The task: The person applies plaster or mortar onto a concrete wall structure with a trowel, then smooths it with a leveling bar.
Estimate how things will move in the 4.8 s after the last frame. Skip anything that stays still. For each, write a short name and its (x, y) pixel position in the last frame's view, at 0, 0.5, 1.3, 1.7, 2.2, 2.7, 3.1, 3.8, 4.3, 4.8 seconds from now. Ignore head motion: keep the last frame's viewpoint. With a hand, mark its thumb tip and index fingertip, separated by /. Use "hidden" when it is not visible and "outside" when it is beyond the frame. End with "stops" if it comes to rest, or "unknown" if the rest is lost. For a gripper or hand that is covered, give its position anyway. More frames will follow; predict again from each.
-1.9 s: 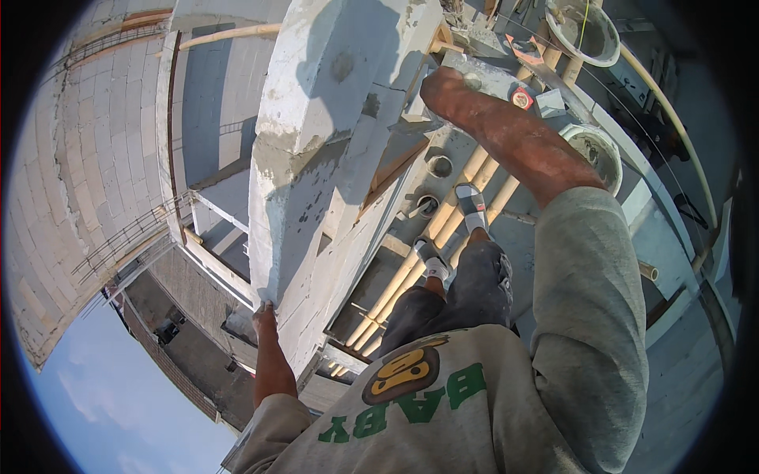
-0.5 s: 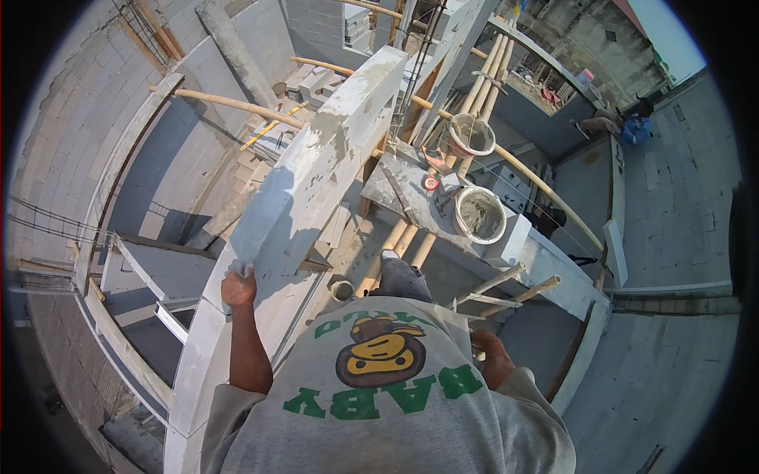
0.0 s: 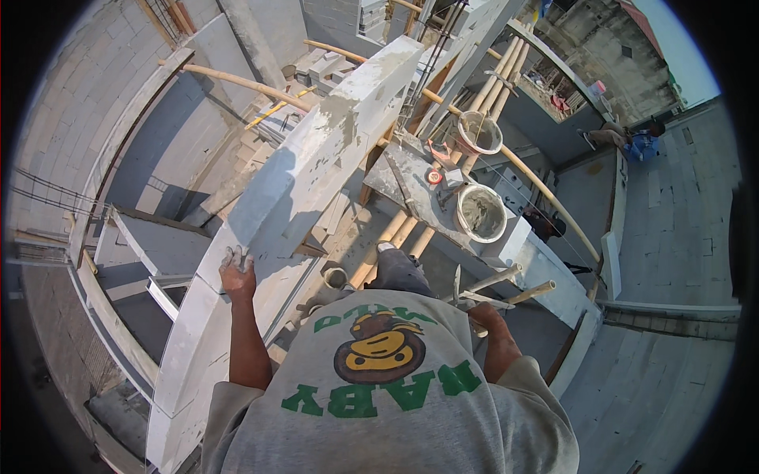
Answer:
steel mortar trowel: (458, 284) (460, 256) (462, 257) (462, 248) (461, 236) (461, 223) (481, 250) (484, 193) (453, 179) (485, 176)
left hand: (250, 260)/(237, 249) (257, 256)/(236, 250) (311, 331)/(305, 334) (281, 301)/(279, 307) (305, 360)/(307, 365) (296, 357)/(295, 353) (274, 324)/(272, 319) (326, 255)/(321, 256) (370, 238)/(361, 244) (376, 214)/(366, 222)
right hand: (464, 318)/(470, 315) (475, 282)/(481, 281) (476, 286)/(481, 281) unknown

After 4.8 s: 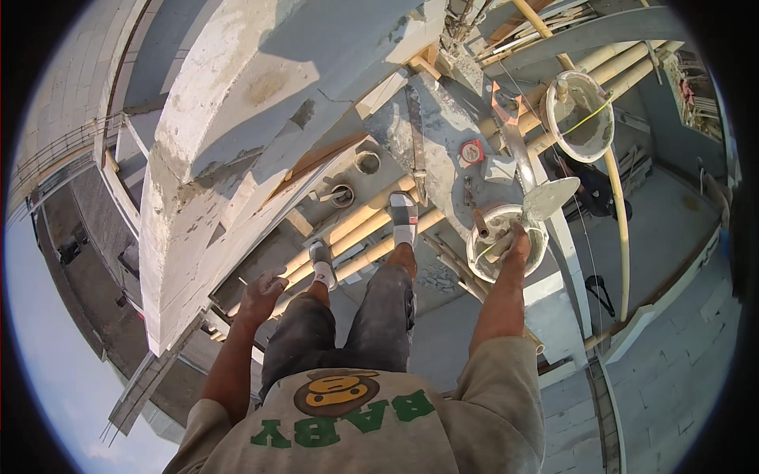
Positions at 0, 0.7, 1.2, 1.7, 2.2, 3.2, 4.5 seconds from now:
steel mortar trowel: (544, 201) (548, 330) (372, 353) (278, 304) (252, 298) hidden (208, 341)
white mortar bucket: (505, 243) (489, 300) (369, 325) (290, 304) (253, 294) (210, 319) (203, 338)
left hand: (282, 284)/(281, 274) (269, 303)/(274, 292) (260, 350)/(264, 345) (251, 368)/(256, 363) (231, 387)/(234, 384) (221, 382)/(225, 379) (236, 399)/(241, 398)
right hand: (514, 224)/(509, 223) (523, 329)/(522, 328) (352, 311)/(367, 304) (294, 309)/(303, 299) (275, 315)/(277, 303) (232, 337)/(234, 330) (212, 346)/(211, 338)

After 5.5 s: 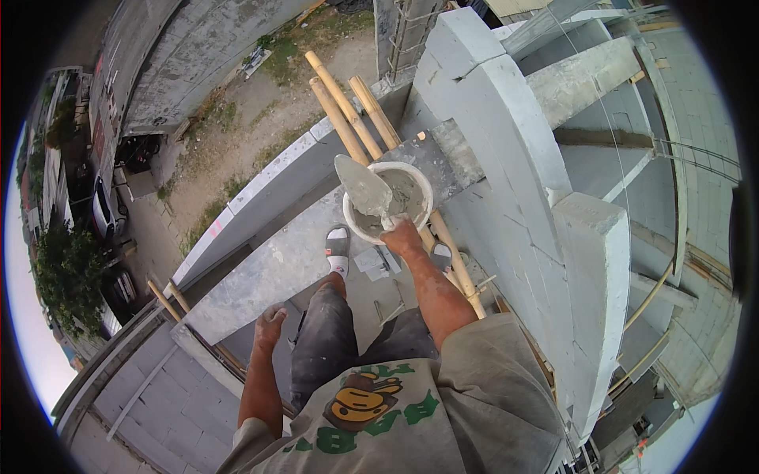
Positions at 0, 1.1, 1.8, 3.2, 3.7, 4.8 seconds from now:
steel mortar trowel: (366, 192) (402, 209) stops
orange-red tape measure: (523, 417) (523, 417) (523, 417) (523, 417) (523, 417) (534, 428)
left hand: (282, 312)/(281, 306) (442, 242)/(436, 232) (539, 301)/(536, 291) (592, 416)/(597, 409) (597, 408)/(603, 397) (584, 423)/(590, 415)
right hand: (384, 233)/(393, 222) (519, 368)/(513, 370) (443, 391)/(438, 389) (473, 441)/(468, 440) (519, 430)/(515, 429) (536, 432)/(534, 424)

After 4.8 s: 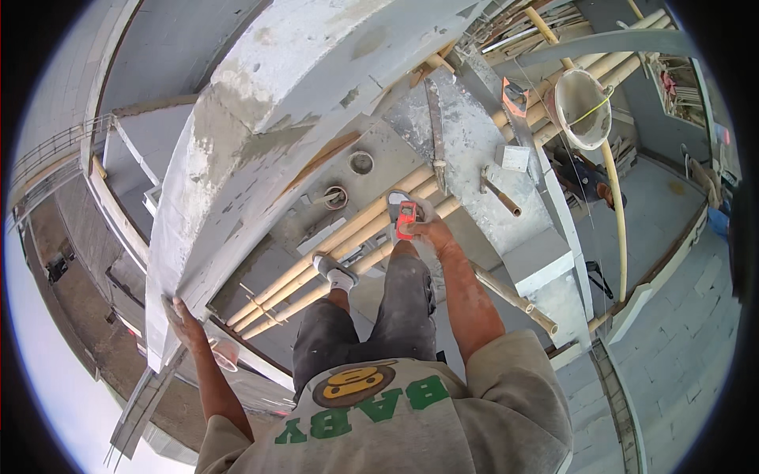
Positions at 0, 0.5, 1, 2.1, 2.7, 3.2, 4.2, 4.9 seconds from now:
orange-red tape measure: (407, 220) (270, 335) (227, 372) (187, 343) (185, 364) (184, 378) (171, 372) (178, 364)
left hand: (178, 302)/(165, 298) (253, 341)/(268, 332) (225, 394)/(229, 395) (240, 406)/(244, 401) (189, 375)/(195, 373) (183, 376)/(185, 374) (170, 361)/(172, 359) (176, 351)/(178, 349)
right hand: (405, 230)/(412, 202) (256, 362)/(255, 326) (240, 375)/(230, 353) (189, 351)/(191, 345) (184, 369)/(185, 362) (186, 382)/(186, 372) (175, 372)/(172, 363) (182, 362)/(179, 353)

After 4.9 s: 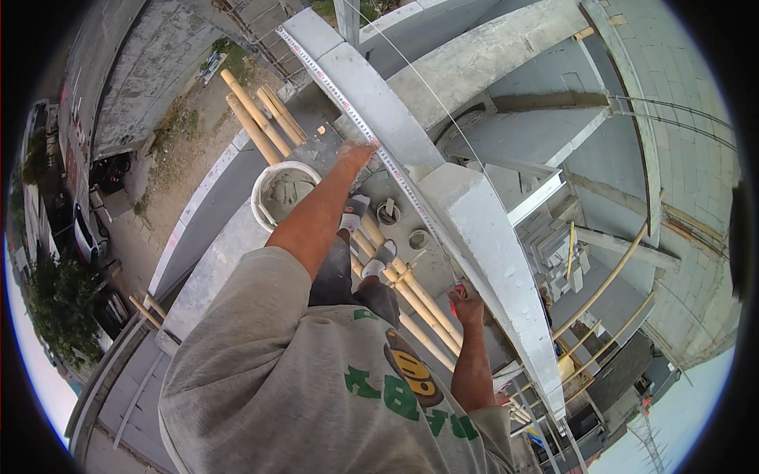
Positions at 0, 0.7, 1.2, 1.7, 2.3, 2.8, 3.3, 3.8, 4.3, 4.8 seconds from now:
orange-red tape measure: (458, 296) (452, 290) (449, 293) (448, 294) (439, 294) (423, 294) (430, 319) (451, 356) (453, 356) (429, 362)
left hand: (377, 147)/(377, 151) (401, 170)/(396, 175) (400, 170)/(396, 174) (397, 167)/(399, 173) (381, 172)/(384, 176) (367, 215)/(370, 216) (424, 296)/(419, 276) (470, 335)/(462, 322) (457, 355)/(455, 336) (468, 330)/(463, 309)
right hand: (451, 292)/(462, 281) (445, 282)/(456, 275) (442, 285)/(452, 279) (441, 287)/(455, 278) (425, 298)/(441, 287) (410, 301)/(427, 288) (427, 342)/(438, 324) (442, 368)/(452, 354) (445, 365)/(464, 349) (425, 364)/(425, 358)

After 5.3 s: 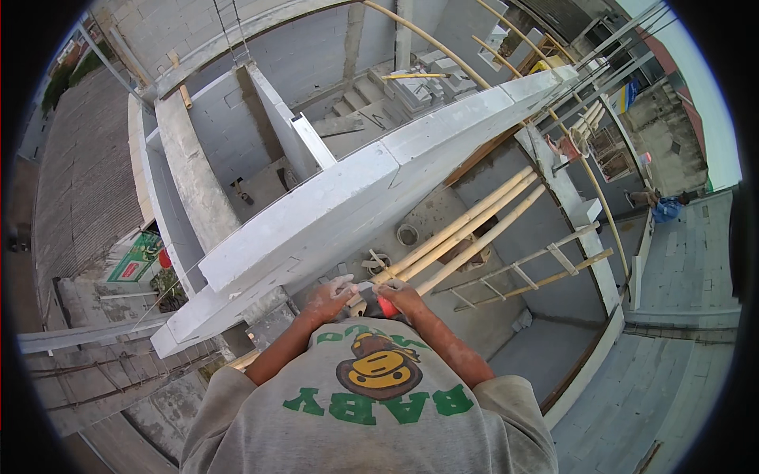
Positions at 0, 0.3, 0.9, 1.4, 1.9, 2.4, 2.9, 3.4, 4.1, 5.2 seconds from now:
orange-red tape measure: (385, 306) (407, 301) (409, 161) (400, 167) (407, 161) (405, 171) (393, 170) (394, 166) (391, 166) (398, 198)
left hand: (354, 288)/(346, 279) (291, 254)/(278, 242) (287, 236)/(255, 241) (286, 237)/(255, 245) (286, 237)/(254, 245) (285, 238)/(253, 246) stops
right hand: (377, 292)/(379, 291) (392, 290)/(398, 288) (398, 159)/(411, 136) (391, 164)/(401, 134) (407, 142)/(404, 136) (414, 139)/(403, 144) (392, 140)/(395, 144) (396, 134)/(400, 135) (402, 134)/(403, 133) (443, 232)/(452, 238)

